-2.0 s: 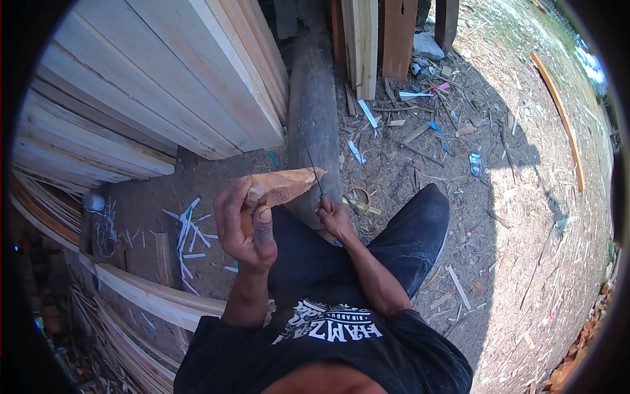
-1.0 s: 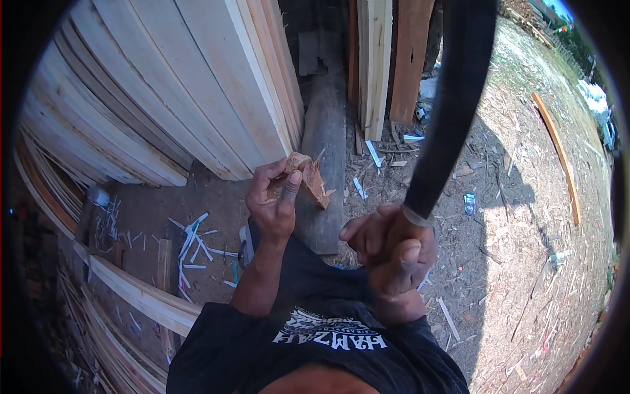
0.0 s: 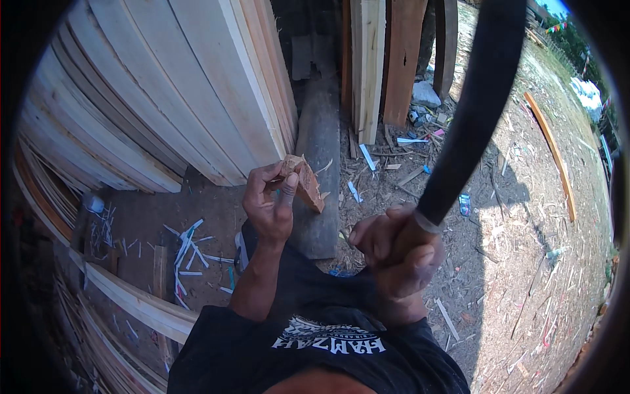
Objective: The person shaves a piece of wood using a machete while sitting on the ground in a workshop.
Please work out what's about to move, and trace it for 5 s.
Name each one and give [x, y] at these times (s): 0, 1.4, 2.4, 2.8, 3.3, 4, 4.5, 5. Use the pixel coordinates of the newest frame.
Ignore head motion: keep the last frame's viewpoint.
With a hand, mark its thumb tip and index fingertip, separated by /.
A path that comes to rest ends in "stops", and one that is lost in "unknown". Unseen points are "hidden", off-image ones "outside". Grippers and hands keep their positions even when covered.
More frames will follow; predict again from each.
orange-brown piece of wood: [306, 182] [300, 180] [311, 181] [288, 197] [287, 192] [295, 180] [288, 182] [287, 183]
machete with wooden handle: [461, 153] [316, 173] [319, 173] [294, 189] [418, 140] [543, 211] [343, 145] [343, 156]
left hand: [293, 177]/[282, 168] [291, 175]/[281, 168] [299, 178]/[289, 167] [268, 201]/[257, 187] [270, 197]/[257, 184] [281, 179]/[269, 169] [273, 180]/[261, 169] [273, 187]/[261, 172]
right hand: [399, 235]/[371, 212] [338, 203]/[317, 221] [340, 240]/[340, 230] [294, 234]/[296, 241] [388, 239]/[360, 208] [485, 282]/[447, 202] [378, 204]/[346, 204] [357, 213]/[336, 212]

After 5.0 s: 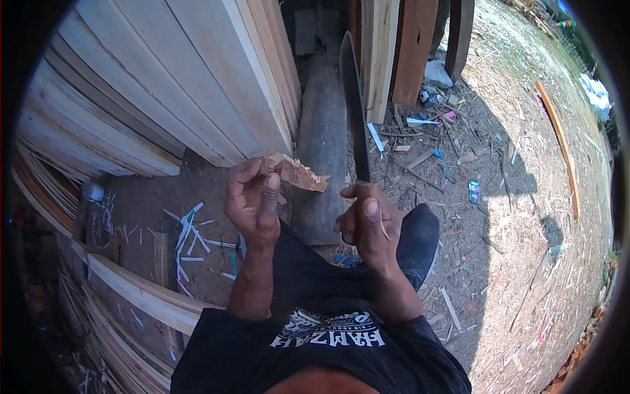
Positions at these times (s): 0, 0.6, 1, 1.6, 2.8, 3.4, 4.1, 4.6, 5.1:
machete with wooden handle: [359, 143] [354, 175] [500, 265] [336, 167] [478, 247] [313, 169] [315, 172] [372, 153] [322, 178]
left hand: [278, 178]/[263, 160] [278, 180]/[263, 163] [279, 178]/[263, 160] [272, 172]/[258, 155] [289, 169]/[267, 149] [282, 169]/[263, 151] [285, 174]/[267, 157] stops
right hand: [375, 211]/[349, 205] [337, 222]/[334, 220] [376, 242]/[343, 222] [351, 224]/[342, 218] [377, 246]/[358, 214] [323, 198]/[325, 204] [324, 200]/[325, 214] [346, 218]/[332, 215] [332, 212]/[332, 212]

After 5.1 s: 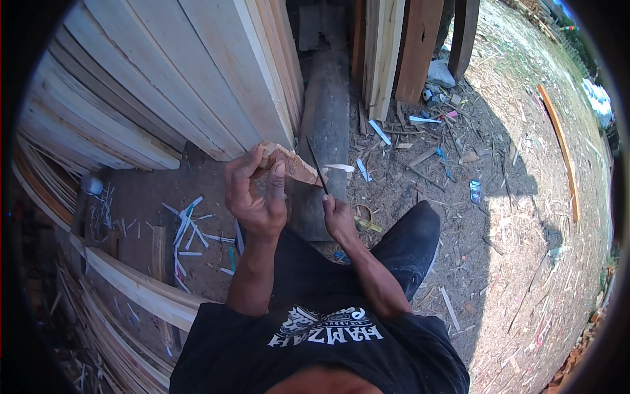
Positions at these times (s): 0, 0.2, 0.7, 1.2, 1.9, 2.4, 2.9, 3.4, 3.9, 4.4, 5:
orange-brown piece of wood: [294, 165] [289, 170] [286, 175] [285, 180] [309, 248] [300, 213] [291, 125] [283, 144] [267, 146] [268, 130] [280, 131]
machete with wooden handle: [320, 173] [326, 161] [351, 168] [308, 192] [326, 201] [303, 185] [440, 171] [376, 186] [408, 114] [385, 125] [319, 169]
left hand: [281, 168]/[263, 150] [276, 176]/[258, 158] [267, 185]/[246, 166] [262, 197]/[239, 179] [301, 318]/[284, 306] [286, 176]/[313, 185] [284, 104]/[293, 103] [261, 125]/[243, 111] [242, 114]/[218, 110] [240, 87]/[221, 88] [253, 83]/[232, 83]
right hand: [330, 208]/[330, 208] [335, 206]/[331, 211] [337, 218]/[328, 214] [323, 217]/[322, 209] [321, 216]/[315, 232] [297, 231]/[318, 221] [405, 228]/[389, 202] [362, 233]/[364, 218] [375, 184]/[363, 170] [348, 175]/[337, 177] [321, 185]/[327, 199]

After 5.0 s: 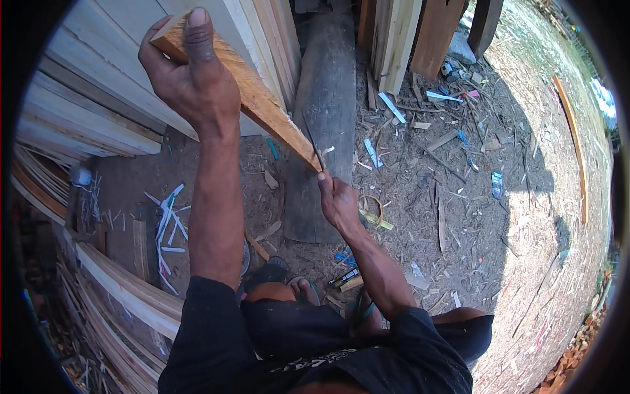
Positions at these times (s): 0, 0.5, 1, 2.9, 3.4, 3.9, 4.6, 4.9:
orange-brown piece of wood: [251, 97] [239, 95] [240, 94] [240, 99] [231, 106] [222, 112] [224, 124] [215, 153]
machete with wooden handle: [316, 152] [466, 180] [444, 190] [322, 156] [318, 142] [352, 144] [328, 179] [344, 184]
left hand: [199, 21]/[174, 32] [189, 22]/[168, 32] [197, 21]/[170, 30] [179, 26]/[167, 31] [168, 38]/[161, 43] [149, 61]/[151, 52] [131, 96]/[153, 65] [105, 180]/[155, 102]
right hand: [320, 173]/[327, 190] [345, 209]/[340, 178] [346, 199]/[337, 193] [324, 173]/[334, 184] [331, 172]/[326, 192] [333, 183]/[329, 188] [328, 200]/[335, 211] [340, 209]/[336, 218]

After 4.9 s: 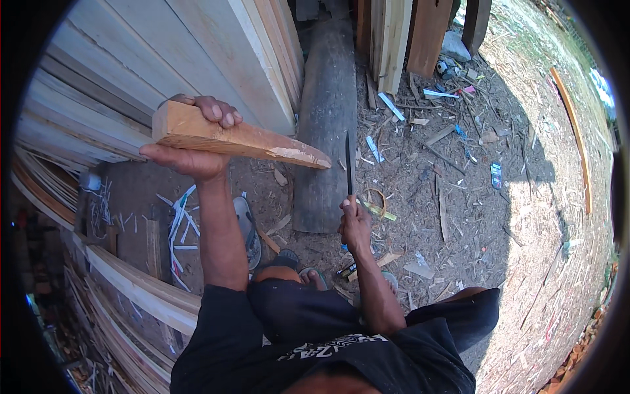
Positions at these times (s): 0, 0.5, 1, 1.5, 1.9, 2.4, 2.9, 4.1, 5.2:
orange-brown piece of wood: [239, 139] [254, 123] [265, 132] [292, 138] [278, 139] [273, 148] [277, 142] [274, 133] [281, 130]
machete with wooden handle: [349, 177] [343, 121] [281, 108] hidden [295, 61] [298, 67] [458, 20] [297, 116] [300, 121]
left hand: [140, 158]/[189, 95] [203, 106]/[201, 85] [274, 146]/[235, 110] [285, 138]/[258, 114] [261, 133]/[241, 113] [248, 144]/[231, 125] [255, 138]/[236, 117] [254, 133]/[238, 114] [252, 120]/[238, 103]
right hand: [347, 200]/[343, 209] [340, 183]/[347, 162] [307, 193]/[314, 183] [521, 359]/[494, 292] [374, 181]/[326, 205] [389, 198]/[333, 224] [474, 228]/[371, 220] [350, 173]/[323, 200] [354, 212]/[336, 211]

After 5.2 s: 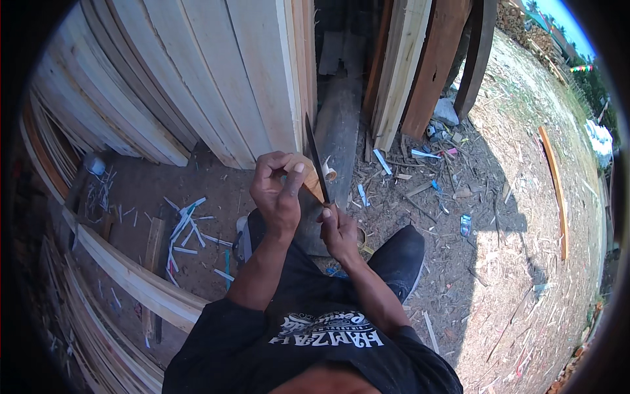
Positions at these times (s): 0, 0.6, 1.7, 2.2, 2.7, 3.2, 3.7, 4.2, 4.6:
machete with wooden handle: [319, 172] [337, 157] [319, 174] [319, 178] [347, 153] [466, 253] [318, 181] stops
left hand: [296, 168]/[286, 155] [284, 167]/[276, 157] [291, 161]/[286, 157] [288, 157]/[286, 151] [278, 154]/[276, 150] [287, 159]/[283, 156] [292, 154]/[290, 152] [296, 152]/[294, 149] [289, 149]/[287, 147]
right hand: [343, 226]/[331, 227] [362, 199]/[333, 211] [327, 200]/[320, 214] [328, 212]/[318, 232] [347, 199]/[326, 217] [396, 285]/[363, 241] [317, 206]/[323, 211] [334, 202]/[318, 217] [326, 204]/[321, 218]

